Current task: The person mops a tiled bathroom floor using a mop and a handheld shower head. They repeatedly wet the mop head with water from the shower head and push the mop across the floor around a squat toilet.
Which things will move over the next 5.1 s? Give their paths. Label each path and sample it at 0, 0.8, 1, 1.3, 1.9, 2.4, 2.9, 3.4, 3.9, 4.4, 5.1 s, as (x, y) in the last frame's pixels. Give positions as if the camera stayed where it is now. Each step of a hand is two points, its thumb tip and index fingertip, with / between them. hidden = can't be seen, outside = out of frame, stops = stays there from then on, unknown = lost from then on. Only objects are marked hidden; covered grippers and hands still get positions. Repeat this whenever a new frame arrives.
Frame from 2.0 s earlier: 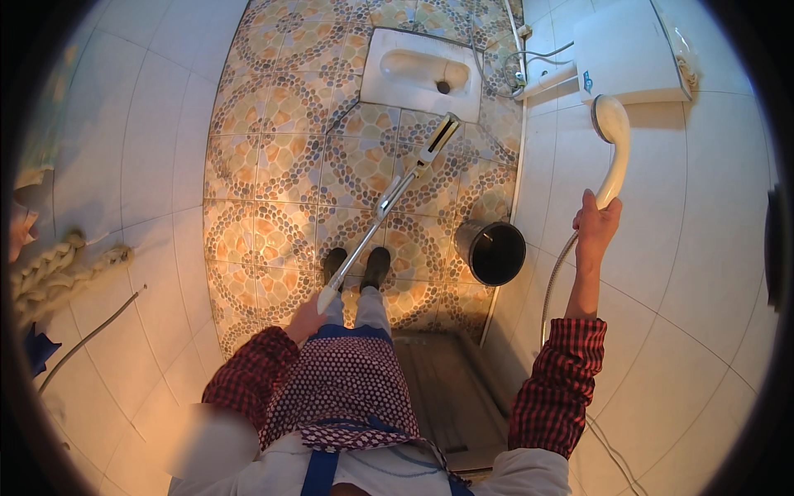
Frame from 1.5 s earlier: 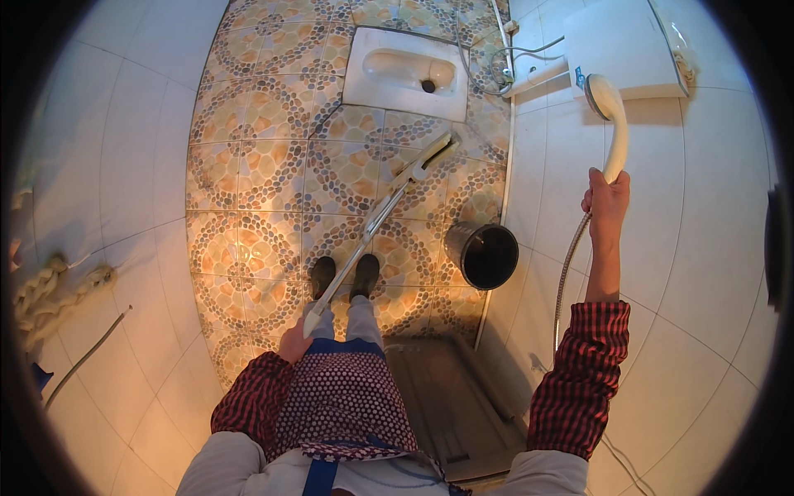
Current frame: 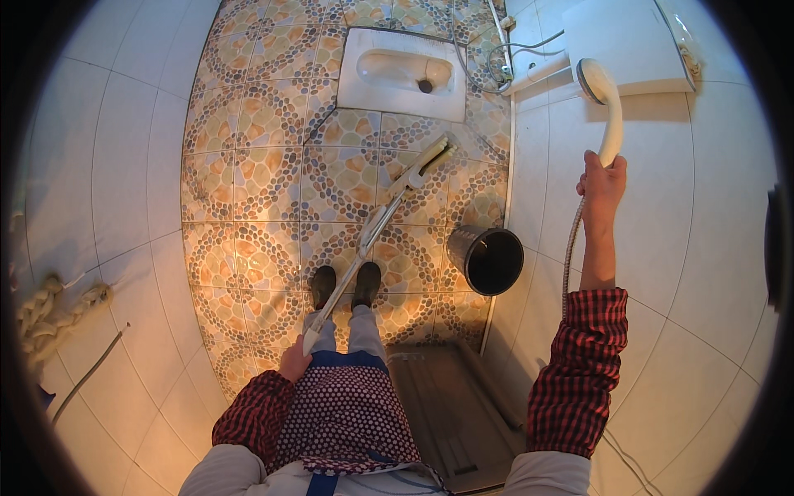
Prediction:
sponge mop with metal handle: (382, 218) (383, 217) (383, 217) (383, 216) (383, 217) (383, 217) (383, 217) (384, 218) (385, 221) (389, 234) (387, 240)
cream handheld shower head: (610, 109) (603, 103) (604, 104) (600, 105) (597, 98) (597, 93) (595, 99) (591, 105) (588, 103) (570, 116) (537, 133)
right hand: (590, 150)/(600, 161) (582, 144)/(593, 156) (583, 145)/(594, 156) (579, 146)/(590, 157) (577, 141)/(586, 157) (577, 138)/(586, 154) (576, 142)/(586, 155) (572, 149)/(579, 162) (569, 149)/(579, 164) (552, 164)/(563, 180) (523, 179)/(535, 192)

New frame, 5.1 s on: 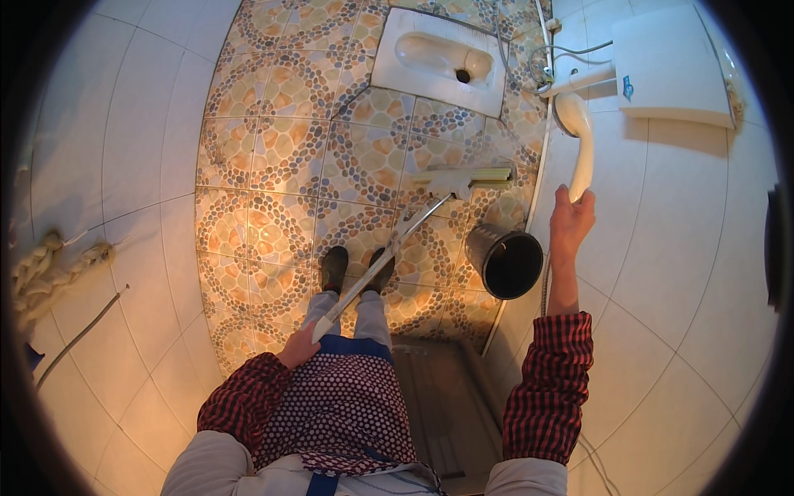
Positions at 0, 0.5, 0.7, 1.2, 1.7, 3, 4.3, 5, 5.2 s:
sponge mop with metal handle: (408, 228) (409, 226) (409, 226) (419, 226) (400, 192) (384, 191) (402, 198) stops
cream handheld shower head: (583, 141) (579, 133) (574, 131) (589, 139) (619, 148) (673, 110) (630, 131) (616, 122) (618, 118)
left hand: (318, 344)/(314, 322) (319, 344)/(314, 319) (319, 344)/(314, 319) (351, 310)/(352, 305) (324, 282)/(319, 260) (322, 322)/(313, 306) (319, 328)/(313, 310) stops
right hand: (562, 186)/(572, 202) (559, 181)/(568, 196) (555, 180)/(565, 194) (565, 187)/(575, 204) (588, 192)/(594, 208) (629, 163)/(640, 188) (598, 177)/(607, 199) (587, 170)/(594, 190) (588, 167)/(594, 187)

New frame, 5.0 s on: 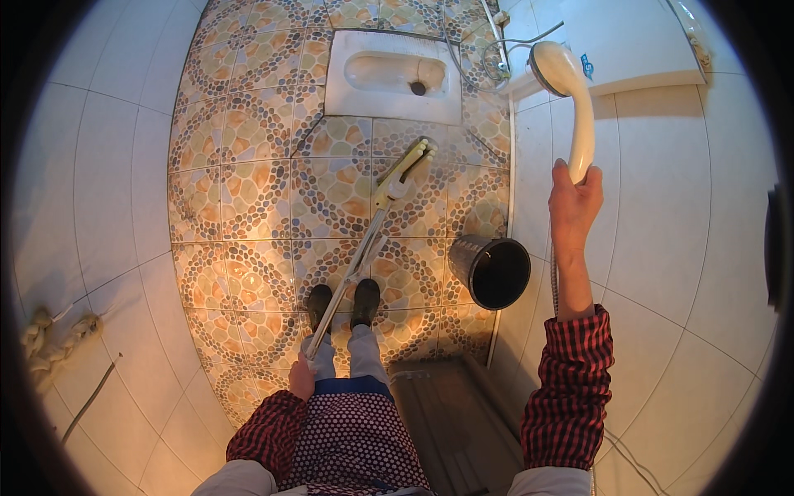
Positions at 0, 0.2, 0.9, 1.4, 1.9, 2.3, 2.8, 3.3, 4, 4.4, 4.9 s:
cream handheld shower head: (579, 104) (581, 99) (580, 98) (564, 107) (552, 113) (537, 122) (572, 114) (572, 120) (571, 123) (572, 117) (570, 115)
right hand: (558, 163)/(568, 182) (558, 160)/(569, 180) (557, 160)/(569, 181) (545, 169)/(559, 187) (533, 176)/(544, 194) (523, 182)/(533, 199) (547, 177)/(555, 197) stops

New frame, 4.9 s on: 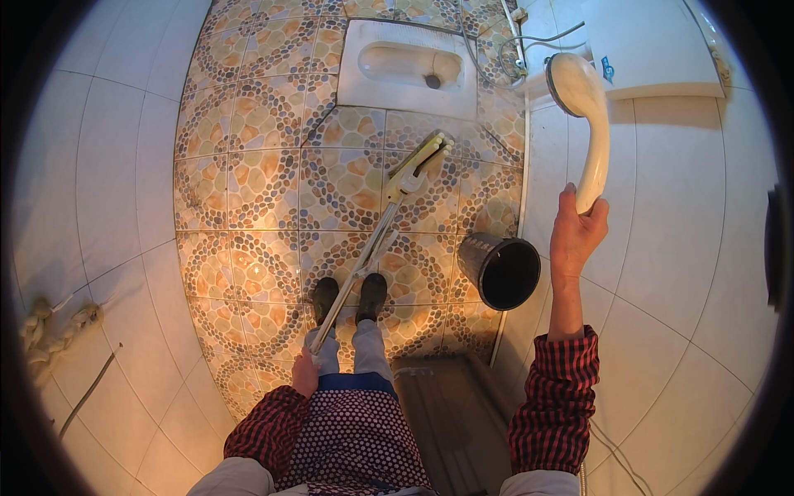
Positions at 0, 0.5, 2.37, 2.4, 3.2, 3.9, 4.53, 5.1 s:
cream handheld shower head: (595, 123) (595, 119) (570, 121) (571, 122) (571, 119) (569, 131) (581, 128) (570, 145)
right hand: (569, 186)/(575, 210) (564, 185)/(572, 211) (552, 189)/(563, 216) (553, 188)/(564, 216) (549, 190)/(561, 215) (546, 199)/(556, 227) (555, 194)/(564, 223) (542, 211)/(551, 237)

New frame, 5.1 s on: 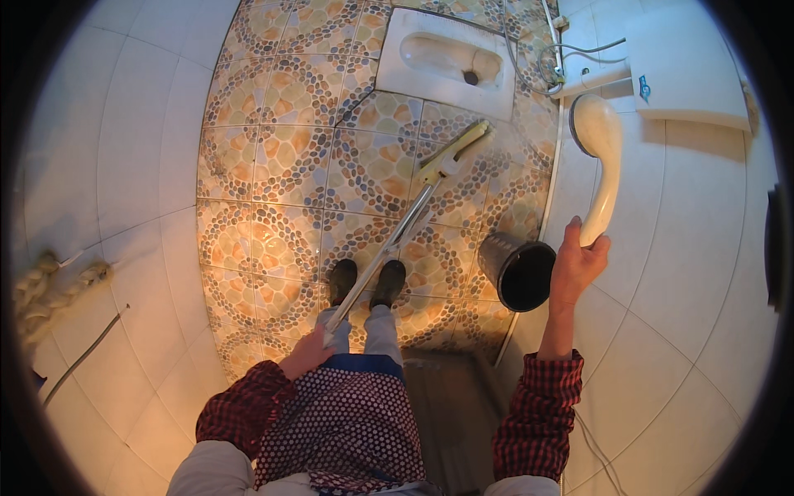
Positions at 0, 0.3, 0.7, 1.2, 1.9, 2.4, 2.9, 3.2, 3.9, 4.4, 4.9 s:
sponge mop with metal handle: (409, 217) (409, 210) (397, 223) (387, 249) (352, 295) (347, 289) (355, 260) (360, 244) (353, 277) (362, 271) (363, 269)
cream handheld shower head: (608, 159) (605, 179) (606, 177) (600, 181) (545, 225) (535, 267) (551, 283) (519, 320) (536, 288) (541, 281) (518, 268)
left hand: (333, 350)/(322, 330) (344, 332)/(338, 310) (350, 338)/(359, 336) (321, 405)/(309, 372) (310, 395)/(307, 365) (293, 399)/(288, 383) (401, 217)/(400, 203) (413, 220)/(408, 204) (388, 255)/(380, 252) (375, 287)/(371, 282) (380, 283)/(375, 277)
right hand: (576, 218)/(580, 244) (565, 233)/(567, 256) (566, 228)/(569, 245) (563, 234)/(564, 250) (501, 272)/(504, 286) (499, 298)/(498, 306) (512, 305)/(511, 312) (498, 310)/(494, 316) (495, 309)/(494, 321) (492, 307)/(490, 322) (474, 301)/(473, 314)

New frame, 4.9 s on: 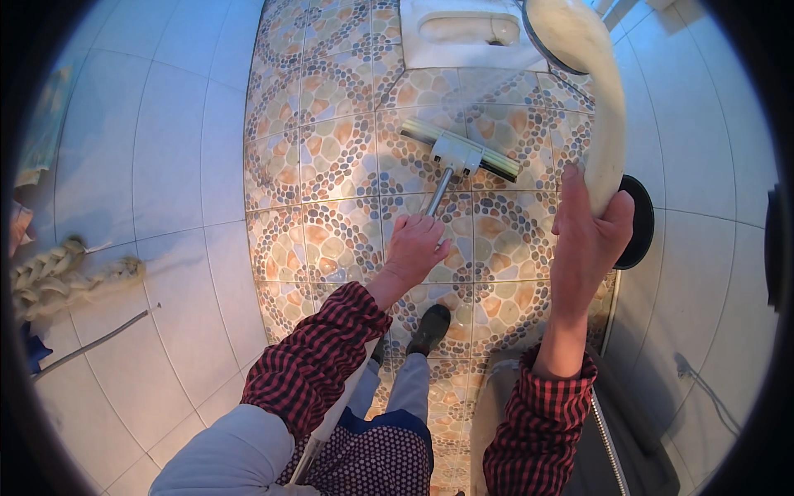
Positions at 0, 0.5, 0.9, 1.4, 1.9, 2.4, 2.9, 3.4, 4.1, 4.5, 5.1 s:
sponge mop with metal handle: (423, 226) (425, 221) (425, 222) (415, 240) (419, 220) (425, 221) (425, 221) (420, 225) (417, 230) (417, 229) (423, 225)
cream handheld shower head: (604, 89) (650, 130) (674, 174) (659, 173) (659, 179) (638, 172) (635, 175) (675, 182) (670, 189) (678, 173) (697, 171)
left hand: (447, 242)/(439, 234) (445, 239)/(439, 231) (444, 237)/(438, 229) (465, 188)/(460, 178) (463, 174)/(457, 165) (454, 178)/(457, 176) (459, 178)/(457, 172) (463, 179)/(456, 168) (470, 170)/(460, 163) (463, 175)/(456, 173) (435, 231)/(429, 225)
right hand: (571, 169)/(577, 198) (615, 197)/(620, 221) (639, 234)/(639, 258) (627, 234)/(627, 256) (626, 184)/(623, 197) (603, 174)/(594, 169) (600, 180)/(598, 182) (639, 225)/(634, 244) (631, 235)/(630, 261) (635, 227)/(637, 251) (649, 238)/(648, 262)

